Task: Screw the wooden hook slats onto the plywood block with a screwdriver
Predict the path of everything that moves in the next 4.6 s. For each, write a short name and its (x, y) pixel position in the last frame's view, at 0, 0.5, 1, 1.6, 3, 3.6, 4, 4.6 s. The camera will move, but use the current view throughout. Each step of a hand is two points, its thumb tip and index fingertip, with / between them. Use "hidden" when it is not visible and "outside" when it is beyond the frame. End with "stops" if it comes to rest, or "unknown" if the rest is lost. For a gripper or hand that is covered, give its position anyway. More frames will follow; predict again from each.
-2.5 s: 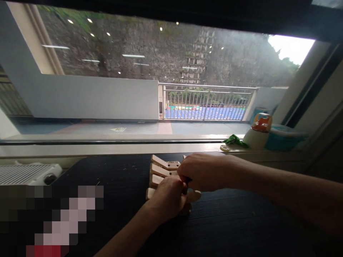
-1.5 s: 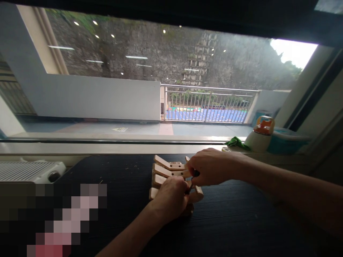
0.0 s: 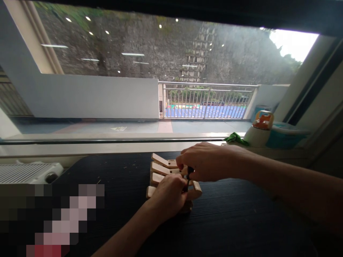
black-handled screwdriver: (189, 176) (189, 175) (189, 179) (188, 179) (188, 170) (181, 154) stops
left hand: (186, 191)/(186, 198) (186, 191)/(186, 198) (187, 191)/(187, 198) (191, 196)/(187, 200) (185, 189)/(187, 192) (185, 175)/(179, 180) (184, 172)/(180, 177) (183, 172)/(182, 176)
right hand: (193, 177)/(184, 175) (191, 175)/(186, 174) (194, 180)/(188, 183) (196, 181)/(187, 182) (188, 167)/(182, 163) (182, 152)/(174, 149) (183, 149)/(177, 149) (184, 148)/(176, 145)

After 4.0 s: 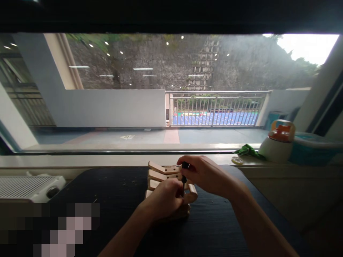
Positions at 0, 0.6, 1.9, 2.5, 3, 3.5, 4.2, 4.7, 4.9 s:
left hand: (187, 197)/(183, 203) (186, 197)/(185, 202) (177, 201)/(177, 204) (185, 196)/(180, 200) stops

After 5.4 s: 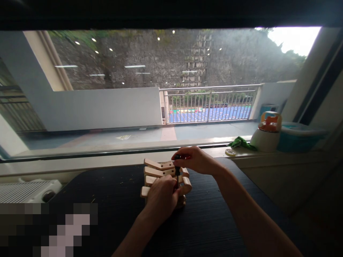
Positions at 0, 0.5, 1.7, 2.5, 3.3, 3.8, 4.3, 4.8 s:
black-handled screwdriver: (177, 170) (176, 170) (178, 172) (174, 176) (173, 177) (176, 175) stops
left hand: (178, 188)/(176, 191) (178, 188)/(175, 191) (180, 188)/(179, 190) (179, 189)/(179, 188) (179, 189)/(179, 187) (179, 189)/(179, 188) (174, 196)/(176, 193) (176, 211)/(181, 198)
right hand: (174, 162)/(172, 162) (175, 165)/(172, 163) (184, 167)/(175, 170) (175, 168)/(168, 170) (175, 168)/(170, 173) (178, 168)/(170, 168) (177, 169)/(177, 175) (179, 169)/(174, 174)

